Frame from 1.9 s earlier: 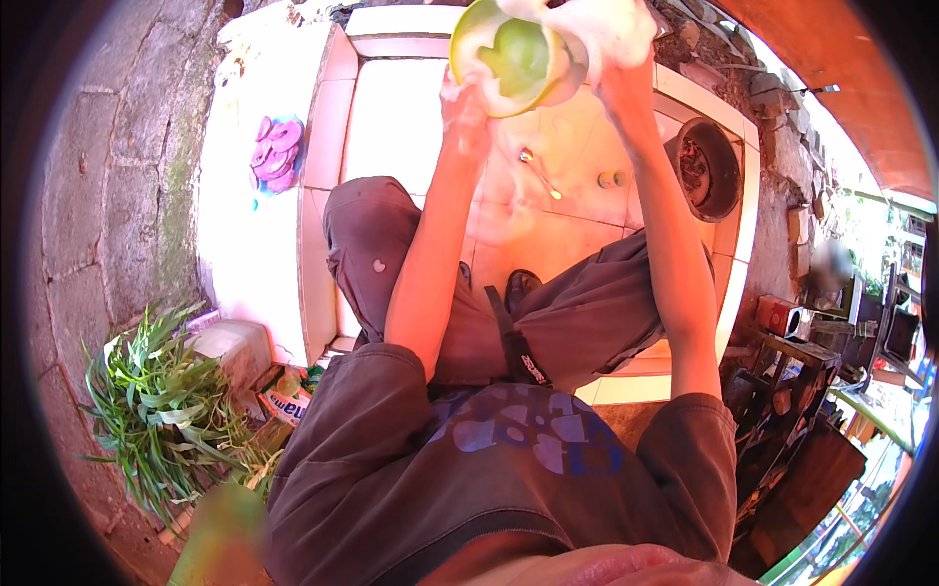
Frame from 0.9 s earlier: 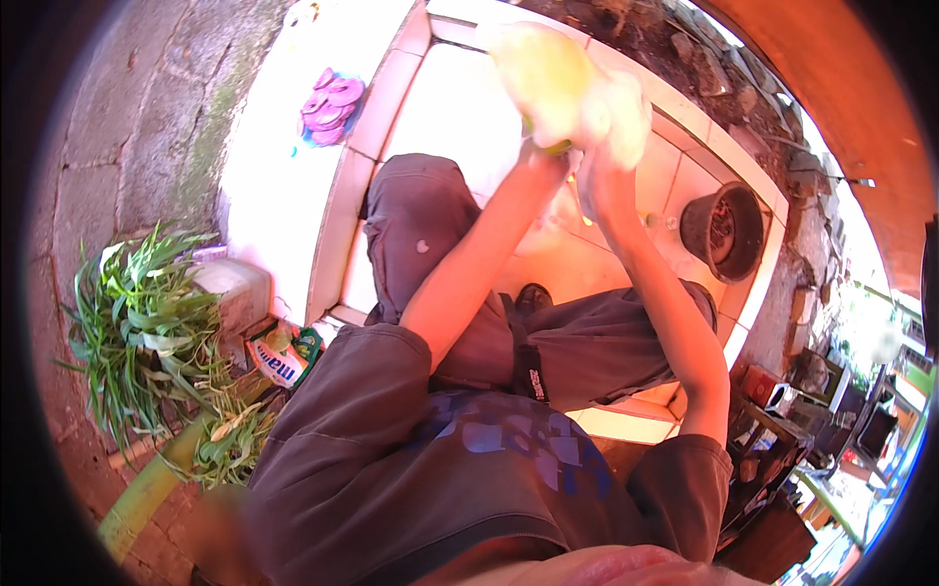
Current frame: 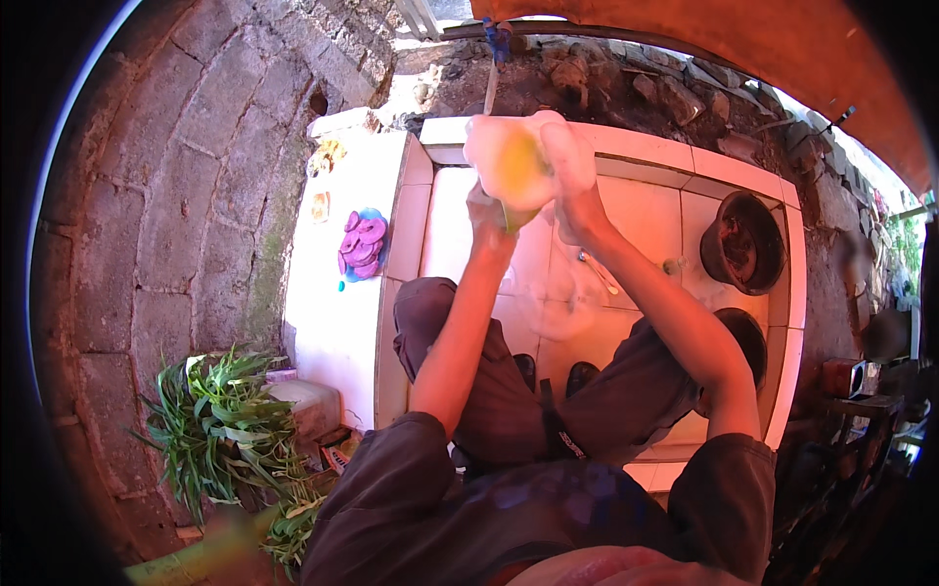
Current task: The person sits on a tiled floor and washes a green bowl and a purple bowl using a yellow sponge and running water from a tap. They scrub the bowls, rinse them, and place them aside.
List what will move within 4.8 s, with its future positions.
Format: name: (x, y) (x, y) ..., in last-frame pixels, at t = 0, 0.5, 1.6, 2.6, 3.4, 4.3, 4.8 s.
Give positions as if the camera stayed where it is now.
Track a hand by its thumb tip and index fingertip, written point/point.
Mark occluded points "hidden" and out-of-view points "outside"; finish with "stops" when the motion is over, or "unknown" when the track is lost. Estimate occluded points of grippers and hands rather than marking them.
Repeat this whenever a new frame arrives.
green plastic bowl: (514, 168) hidden (422, 108) (404, 113) (400, 124) (383, 128) (381, 127)
yellow sponge: (555, 158) (547, 209) (554, 258) stops
right hand: (550, 136)/(532, 138) (544, 200)/(539, 202) (503, 27)/(509, 40) (522, 109)/(529, 115) (538, 165)/(534, 163) (517, 150)/(509, 157) (504, 154)/(509, 160)

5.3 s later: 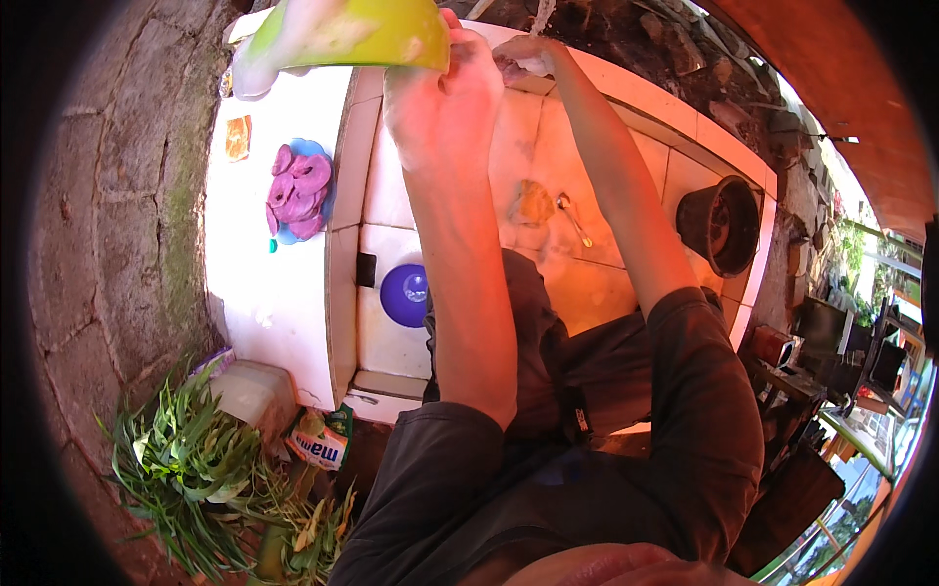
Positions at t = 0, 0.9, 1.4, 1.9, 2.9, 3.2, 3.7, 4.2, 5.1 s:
green plastic bowl: (352, 32) (365, 31) (357, 32) (355, 31) (336, 20) (432, 65) (511, 78) (520, 69) (523, 70)
left hand: (410, 26)/(400, 12) (424, 37)/(414, 17) (428, 43)/(409, 18) (422, 39)/(401, 19) (372, 27)/(385, 8) (435, 56)/(469, 68) (499, 102)/(510, 114) (499, 59)/(516, 62) (493, 53)/(521, 58)
right hand: (484, 57)/(488, 70) (466, 35)/(483, 41) (471, 42)/(490, 46) (504, 57)/(504, 75) (530, 86)/(533, 87) (549, 25)/(540, 35) (538, 32)/(518, 44) (546, 26)/(545, 51) (556, 34)/(543, 57)

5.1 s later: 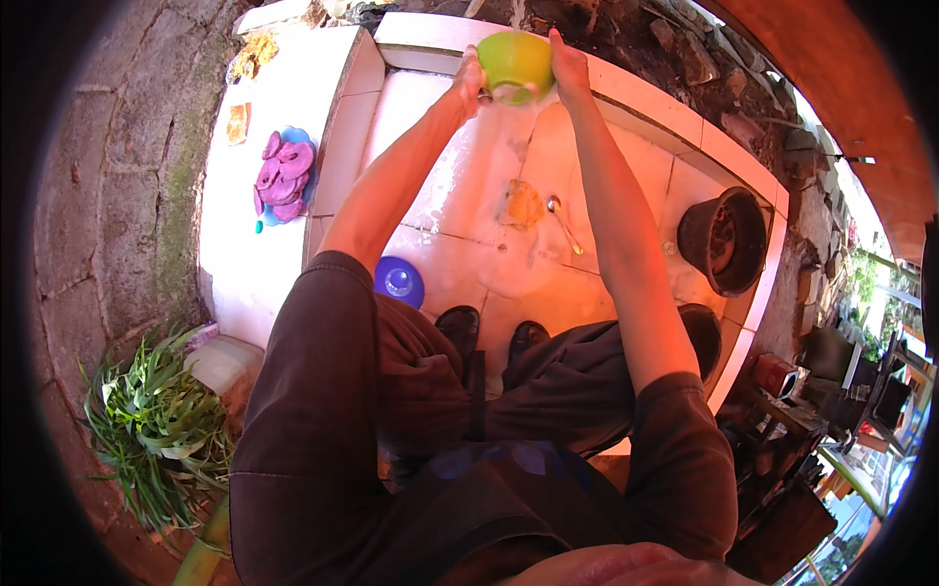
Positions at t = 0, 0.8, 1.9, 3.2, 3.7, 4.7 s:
green plastic bowl: (515, 67) (520, 63) (523, 54) (573, 63) (582, 65) (559, 89)
left hand: (483, 49)/(513, 54) (477, 29)/(478, 50) (499, 7)/(494, 22) (539, 7)/(549, 19) outside outside
right hand: (550, 31)/(539, 55) (563, 40)/(524, 48) (567, 34)/(541, 50) (618, 51)/(594, 51) (637, 51)/(608, 53) (575, 48)/(572, 74)

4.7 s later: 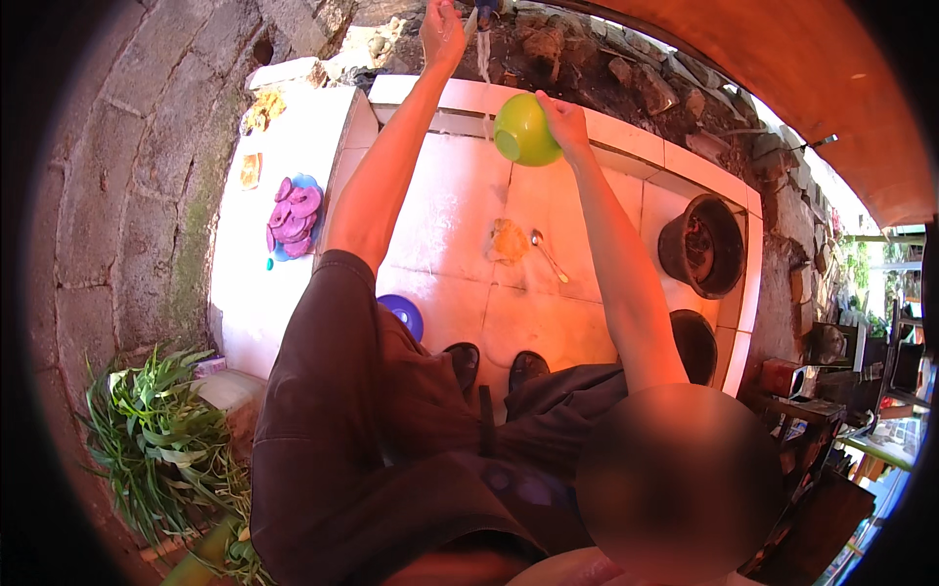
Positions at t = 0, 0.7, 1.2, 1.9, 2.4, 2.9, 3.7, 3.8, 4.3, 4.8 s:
green plastic bowl: (528, 130) (517, 135) (510, 129) (486, 96) (501, 86) (486, 82) (473, 80) (469, 81) (469, 115) (499, 99)
left hand: (448, 8)/(452, 4) outside outside (465, 99)/(475, 91) (468, 59)/(463, 45) outside (441, 57)/(447, 72) (444, 63)/(446, 74) (446, 89)/(449, 109) (475, 116)/(485, 112)
right hand: (537, 92)/(538, 116) (521, 109)/(523, 124) (511, 111)/(512, 118) (491, 112)/(496, 93) (521, 107)/(515, 95) (510, 99)/(507, 88) (497, 101)/(488, 89) (492, 103)/(485, 90) (496, 114)/(484, 120) (525, 97)/(538, 88)

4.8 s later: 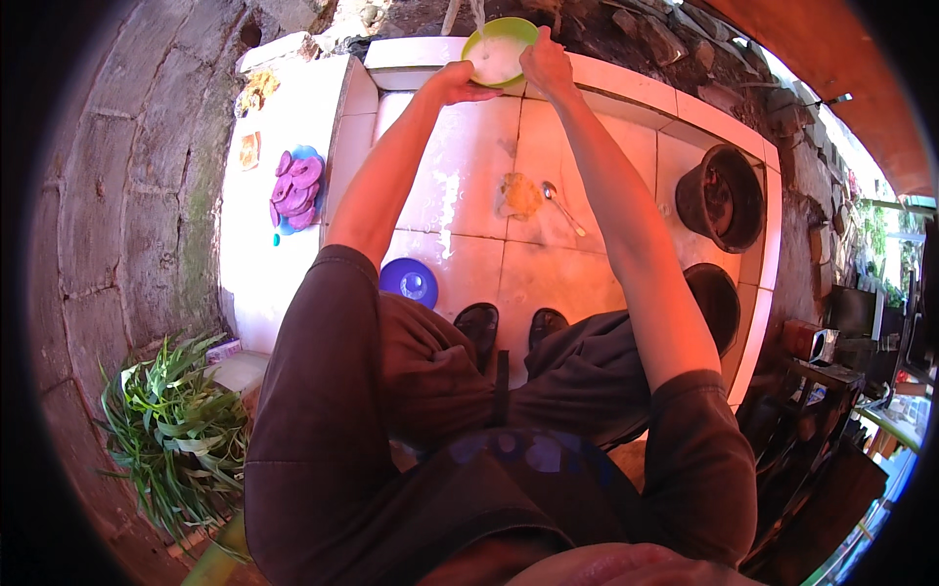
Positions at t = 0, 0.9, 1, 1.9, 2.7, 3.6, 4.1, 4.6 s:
green plastic bowl: (500, 53) (478, 36) (470, 36) (453, 73) (475, 70) (505, 31) (481, 40) (469, 74)
left hand: (476, 71)/(486, 67) (455, 56)/(455, 49) (451, 58)/(452, 50) (433, 54)/(420, 38) (448, 75)/(452, 79) (483, 50)/(488, 43) (461, 34)/(442, 28) (478, 51)/(439, 51)
right hand: (527, 48)/(539, 39) (503, 52)/(501, 36) (498, 55)/(494, 38) (508, 57)/(507, 52) (497, 70)/(498, 67) (535, 40)/(540, 26) (499, 67)/(495, 64) (506, 82)/(509, 81)

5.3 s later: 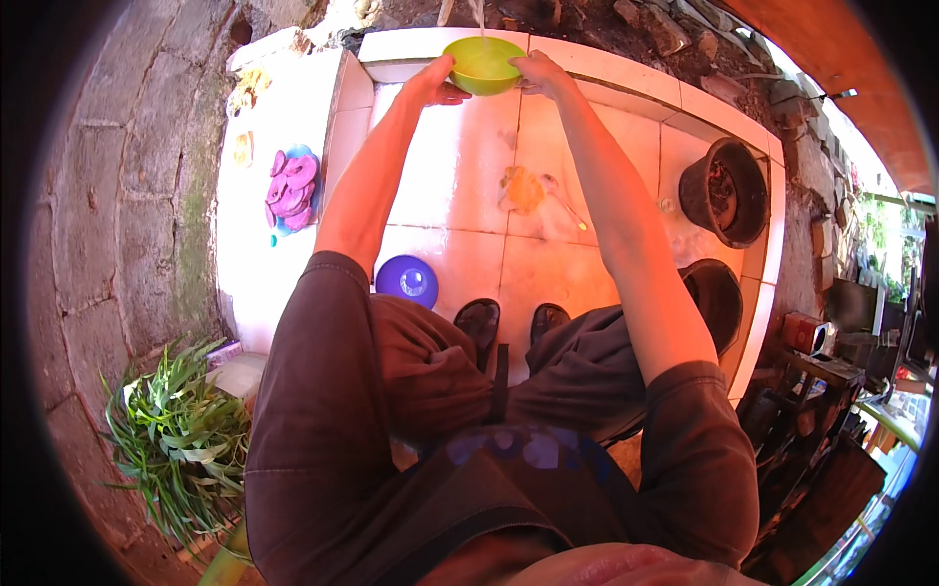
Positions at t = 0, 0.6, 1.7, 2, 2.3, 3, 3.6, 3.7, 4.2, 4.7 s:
green plastic bowl: (483, 66) (473, 26) (448, 39) (468, 29) (518, 23) (508, 29) (499, 29) (501, 32) (447, 48) (429, 48)
left hand: (457, 60)/(458, 69) (477, 57)/(485, 57) (467, 32)/(464, 26) (450, 41)/(435, 29) (481, 15)/(481, 4) (473, 10)/(498, 19) (475, 26)/(501, 45) (469, 22)/(494, 43) (407, 21)/(418, 30) (423, 34)/(415, 32)
right hand: (503, 59)/(513, 61) (505, 12)/(504, 14) outside/(459, 2) (484, 2)/(491, 10) (538, 34)/(529, 36) (534, 30)/(520, 52) (524, 5)/(526, 32) (534, 5)/(523, 28) (478, 18)/(476, 22) (495, 18)/(500, 26)

